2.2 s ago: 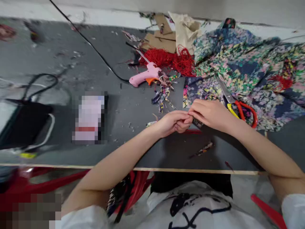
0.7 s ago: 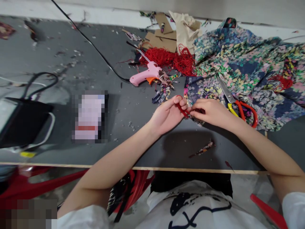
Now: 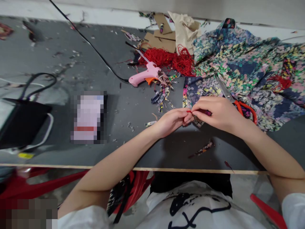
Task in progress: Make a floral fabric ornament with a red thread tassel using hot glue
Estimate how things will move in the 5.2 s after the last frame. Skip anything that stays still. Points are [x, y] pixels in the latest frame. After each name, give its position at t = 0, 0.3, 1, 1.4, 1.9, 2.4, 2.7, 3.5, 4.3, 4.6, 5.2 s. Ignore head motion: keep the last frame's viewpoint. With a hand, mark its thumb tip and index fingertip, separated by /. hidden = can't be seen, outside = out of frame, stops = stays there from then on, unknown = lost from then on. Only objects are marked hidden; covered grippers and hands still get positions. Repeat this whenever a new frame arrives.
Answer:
small red thread tassel bundle: [189, 113] [191, 113] [193, 117] [194, 115] [195, 117] [194, 114] [192, 114] [191, 120] [193, 112] stops
left hand: [190, 113]/[184, 122] [194, 115]/[187, 124] [196, 120]/[189, 128] [196, 115]/[191, 123] [198, 116]/[193, 121] [197, 114]/[195, 120] [197, 114]/[193, 119] [196, 112]/[202, 117] [196, 112]/[195, 118] [194, 111]/[193, 117] [193, 110]/[192, 118]
right hand: [193, 111]/[193, 116] [194, 113]/[195, 115] [196, 119]/[198, 121] [196, 118]/[201, 118] [198, 117]/[200, 117] [194, 110]/[196, 115] [193, 111]/[197, 117] [195, 108]/[199, 113] [194, 110]/[197, 115] [191, 106]/[193, 111] [203, 83]/[196, 83]

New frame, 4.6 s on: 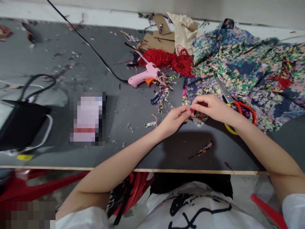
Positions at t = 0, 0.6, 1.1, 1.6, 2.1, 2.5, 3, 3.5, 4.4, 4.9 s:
small red thread tassel bundle: [192, 111] [192, 111] [191, 109] [188, 105] [187, 104] [190, 109] [183, 101] [186, 103] [178, 97] [178, 97]
scissors with red and yellow handles: [233, 102] [233, 102] [233, 102] [233, 102] [233, 102] [233, 102] [233, 102] [231, 104] [228, 129] [220, 134]
tangled clump of red thread: [183, 63] [183, 63] [184, 64] [184, 74] [185, 77] stops
left hand: [194, 111]/[193, 117] [193, 111]/[192, 118] [193, 109]/[192, 115] [191, 106]/[192, 112] [190, 105]/[189, 110] [192, 109]/[192, 115] [188, 101]/[186, 107] [190, 104]/[188, 109] [182, 97]/[183, 101] [182, 98]/[183, 102]
right hand: [191, 106]/[193, 112] [203, 83]/[196, 84] [204, 97]/[198, 95] [196, 139]/[188, 138] [209, 137]/[212, 141] [216, 95]/[210, 92] [204, 107]/[205, 111] [232, 118]/[238, 103] [229, 128]/[214, 134] [229, 128]/[214, 149]

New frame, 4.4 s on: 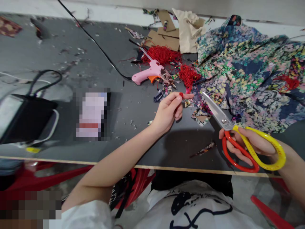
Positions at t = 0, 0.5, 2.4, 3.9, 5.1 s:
scissors with red and yellow handles: [232, 129] [224, 134] hidden [237, 112] [238, 97]
left hand: [185, 96]/[185, 100] [186, 96]/[185, 100] [183, 95]/[182, 100] [182, 94]/[179, 100] [186, 97]/[184, 102]
right hand: [232, 128]/[216, 134] [232, 128]/[216, 148] unknown

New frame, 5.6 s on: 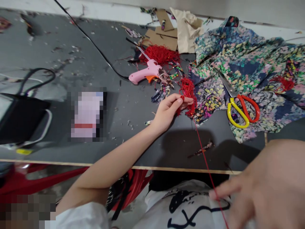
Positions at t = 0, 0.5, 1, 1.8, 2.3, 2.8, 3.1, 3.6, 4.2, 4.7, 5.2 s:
small red thread tassel bundle: [182, 99] [181, 97] [181, 98] [187, 108] [192, 110] [194, 113] stops
tangled clump of red thread: [188, 87] [188, 93] [187, 92] [192, 60] stops
left hand: [185, 98]/[186, 101] [184, 97]/[184, 101] [182, 97]/[186, 100] [191, 105]/[190, 111] [197, 109]/[193, 116] [196, 114]/[193, 120] [197, 114]/[194, 120] [194, 115]/[194, 120] [196, 115]/[194, 121] [197, 115]/[194, 121] [198, 115]/[194, 120]

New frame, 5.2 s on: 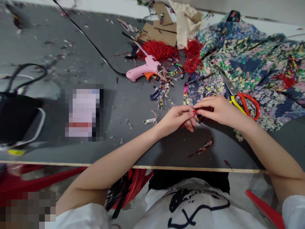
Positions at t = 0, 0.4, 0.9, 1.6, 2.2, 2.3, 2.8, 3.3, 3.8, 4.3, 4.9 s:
small red thread tassel bundle: [194, 113] [194, 114] [194, 112] [191, 115] [195, 113] [195, 113] [190, 102] [186, 107] [192, 109] [193, 111] [193, 112]
left hand: [199, 114]/[195, 119] [199, 114]/[195, 120] [199, 111]/[193, 120] [196, 109]/[196, 113] [201, 113]/[194, 112] [200, 113]/[194, 113] [193, 104]/[188, 106] [189, 101]/[184, 102] [195, 106]/[188, 107] [199, 112]/[192, 112] [198, 111]/[191, 113]
right hand: [197, 111]/[192, 112] [198, 111]/[196, 115] [198, 111]/[196, 115] [197, 112]/[199, 116] [198, 113]/[198, 117] [198, 112]/[198, 116] [200, 105]/[194, 97] [204, 107]/[200, 105] [196, 108]/[195, 111] [196, 108]/[196, 112] [192, 113]/[194, 113]

